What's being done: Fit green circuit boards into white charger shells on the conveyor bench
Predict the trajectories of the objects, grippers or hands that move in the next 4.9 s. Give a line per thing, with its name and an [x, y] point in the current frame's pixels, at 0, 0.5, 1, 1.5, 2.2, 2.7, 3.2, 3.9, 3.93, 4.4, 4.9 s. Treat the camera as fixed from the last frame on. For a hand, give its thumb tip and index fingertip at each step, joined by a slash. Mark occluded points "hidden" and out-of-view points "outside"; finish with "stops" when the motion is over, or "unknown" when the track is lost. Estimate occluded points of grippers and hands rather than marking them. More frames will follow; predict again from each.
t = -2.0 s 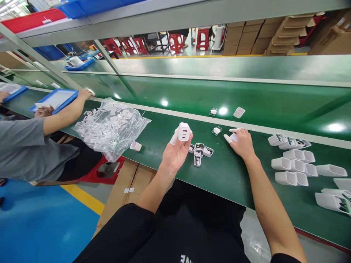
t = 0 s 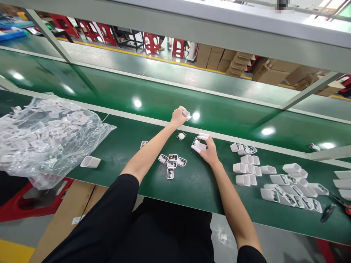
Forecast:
white charger shell: [186, 114] [197, 132] [189, 137] [193, 147] [289, 145] [235, 133] [200, 137] [196, 139] stops
green circuit board: [196, 142] [222, 122] [238, 133] [246, 140] [215, 140] [207, 135] [221, 144] [217, 146] [217, 146] [211, 147] [207, 141]
left hand: [190, 118]/[188, 113] [205, 140]/[213, 132] [189, 127]/[218, 116] [192, 136]/[226, 128] [207, 139]/[201, 136] [195, 127]/[201, 129] [199, 151]/[202, 125] [198, 147]/[213, 126] [198, 147]/[213, 126] [197, 146]/[213, 129] [200, 148]/[215, 128]
right hand: [193, 145]/[198, 138] [241, 113]/[215, 122] [206, 129]/[229, 129] [215, 127]/[235, 134] [200, 130]/[201, 127] [193, 142]/[215, 124] [206, 154]/[235, 127] [205, 156]/[226, 136] [204, 156]/[225, 136] [200, 156]/[217, 137] [197, 153]/[217, 125]

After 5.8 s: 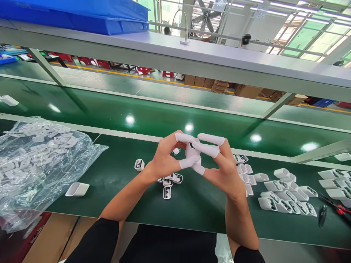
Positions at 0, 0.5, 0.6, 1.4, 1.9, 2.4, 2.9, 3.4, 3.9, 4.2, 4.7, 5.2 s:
white charger shell: [191, 152] [201, 154] [201, 153] [200, 146] [226, 146] [184, 138] [101, 124] stops
green circuit board: [212, 139] [212, 139] [212, 139] [212, 139] [212, 139] [212, 139] [205, 140] [202, 141] [257, 160] [210, 154] [211, 143] [238, 130]
left hand: [200, 162]/[197, 142] [206, 173]/[196, 156] [206, 172]/[193, 157] [201, 151]/[191, 148] [184, 136]/[176, 133] [169, 133]/[165, 130] [190, 138]/[189, 134] [188, 138]/[186, 132] [200, 151]/[207, 134] [200, 160]/[200, 135] [198, 148]/[192, 127] [193, 167]/[199, 162]
right hand: [193, 160]/[194, 143] [210, 164]/[203, 146] [211, 158]/[201, 147] [203, 138]/[199, 145] [268, 126]/[236, 127] [305, 132]/[263, 136] [307, 141]/[267, 147] [289, 140]/[255, 146] [215, 141]/[216, 131] [206, 150]/[202, 139] [204, 146]/[201, 131] [249, 127]/[244, 128]

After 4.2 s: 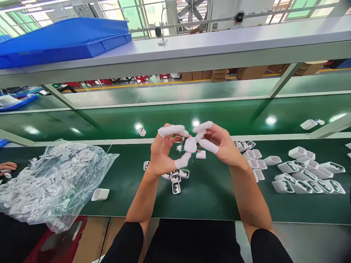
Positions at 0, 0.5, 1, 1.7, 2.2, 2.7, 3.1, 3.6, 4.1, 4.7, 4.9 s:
white charger shell: [201, 155] [201, 155] [202, 154] [189, 135] [191, 133] [192, 139] [196, 143] [188, 143] [183, 140] [183, 151] [181, 151]
green circuit board: [190, 144] [191, 134] [227, 117] [209, 122] [202, 128] [206, 135] [212, 141] [206, 142] [210, 139] [204, 156] [202, 156]
left hand: [193, 152]/[184, 129] [189, 141]/[180, 123] [198, 161]/[203, 155] [197, 142]/[191, 133] [196, 141]/[188, 132] [203, 147]/[189, 136] [209, 154]/[207, 136] [205, 158]/[197, 138] [181, 141]/[191, 134] [176, 143]/[193, 147] [177, 145]/[192, 148]
right hand: [196, 141]/[192, 132] [192, 139]/[190, 124] [236, 111]/[235, 113] [217, 115]/[213, 109] [197, 129]/[207, 122] [200, 127]/[210, 124] [209, 132]/[215, 127] [195, 141]/[207, 126] [203, 149]/[208, 130] [187, 167]/[196, 141] [186, 169]/[194, 143]

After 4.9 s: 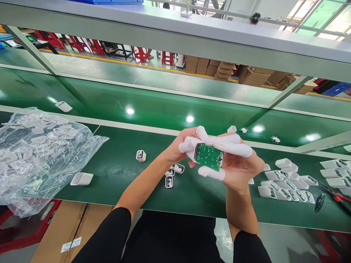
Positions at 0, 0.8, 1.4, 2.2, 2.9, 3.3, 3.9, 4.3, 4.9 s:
white charger shell: [191, 148] [192, 148] [193, 148] [198, 137] [218, 141] [232, 142] [214, 129] [162, 120] [156, 119]
green circuit board: [209, 156] [208, 154] [207, 157] [201, 133] hidden hidden hidden hidden hidden
white charger shell: [231, 129] [231, 129] [231, 129] [231, 129] [231, 129] [231, 129] [231, 129] [231, 129] [202, 130]
left hand: [194, 141]/[201, 146] [197, 139]/[203, 146] [199, 143]/[201, 146] [190, 121]/[208, 118] [213, 150]/[199, 143] [215, 143]/[205, 141] [183, 125]/[179, 123] [155, 123]/[152, 118] [167, 123]/[165, 119]
right hand: [198, 170]/[220, 144] [194, 163]/[214, 142] [193, 162]/[211, 148] [197, 143]/[202, 138] [216, 141]/[211, 136] [217, 132]/[212, 135] [243, 127]/[229, 123] [331, 140]/[274, 130] [338, 139]/[287, 130]

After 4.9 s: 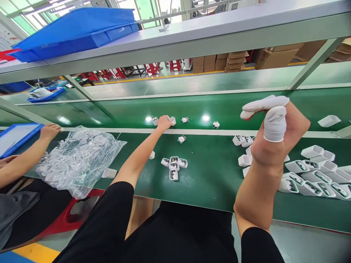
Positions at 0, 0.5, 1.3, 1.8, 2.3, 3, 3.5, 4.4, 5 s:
white charger shell: [172, 121] [183, 141] [199, 169] [168, 228] [157, 234] [182, 217] [191, 221] [185, 208] [182, 204]
green circuit board: [185, 120] hidden hidden [202, 168] stops
green circuit board: [216, 124] [210, 117] [207, 131] [197, 225] [178, 244] [180, 217] [194, 223] [190, 205] [189, 205]
right hand: [278, 105]/[247, 107] [204, 111]/[208, 115] [205, 132]/[206, 127] [202, 219]/[196, 205] outside/[177, 232] [173, 229]/[175, 203] [186, 232]/[190, 207] [184, 218]/[186, 196] [188, 214]/[185, 207]

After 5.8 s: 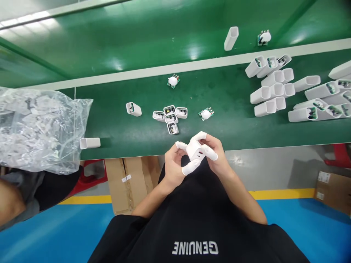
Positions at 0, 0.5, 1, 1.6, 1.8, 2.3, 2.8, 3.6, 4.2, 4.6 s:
white charger shell: [195, 150] [202, 147] [144, 50] [113, 41] stops
white charger shell: [231, 38] [231, 38] [231, 38] [231, 38] [197, 17] outside hidden [127, 14] [122, 10] outside
green circuit board: [264, 38] [264, 38] [264, 38] [264, 38] [229, 33] [212, 39] outside hidden hidden hidden
left hand: [202, 161]/[190, 152] [202, 154]/[191, 149] [144, 62]/[138, 47] [163, 47]/[158, 30] [189, 55]/[186, 31] [175, 52]/[173, 36] [176, 44]/[157, 7] [167, 43]/outside [166, 45]/outside [168, 44]/outside
right hand: [198, 146]/[194, 145] [201, 139]/[199, 139] [219, 125]/[217, 124] [214, 98]/[213, 99] [230, 55]/[224, 45] [210, 52]/[209, 49] outside unknown

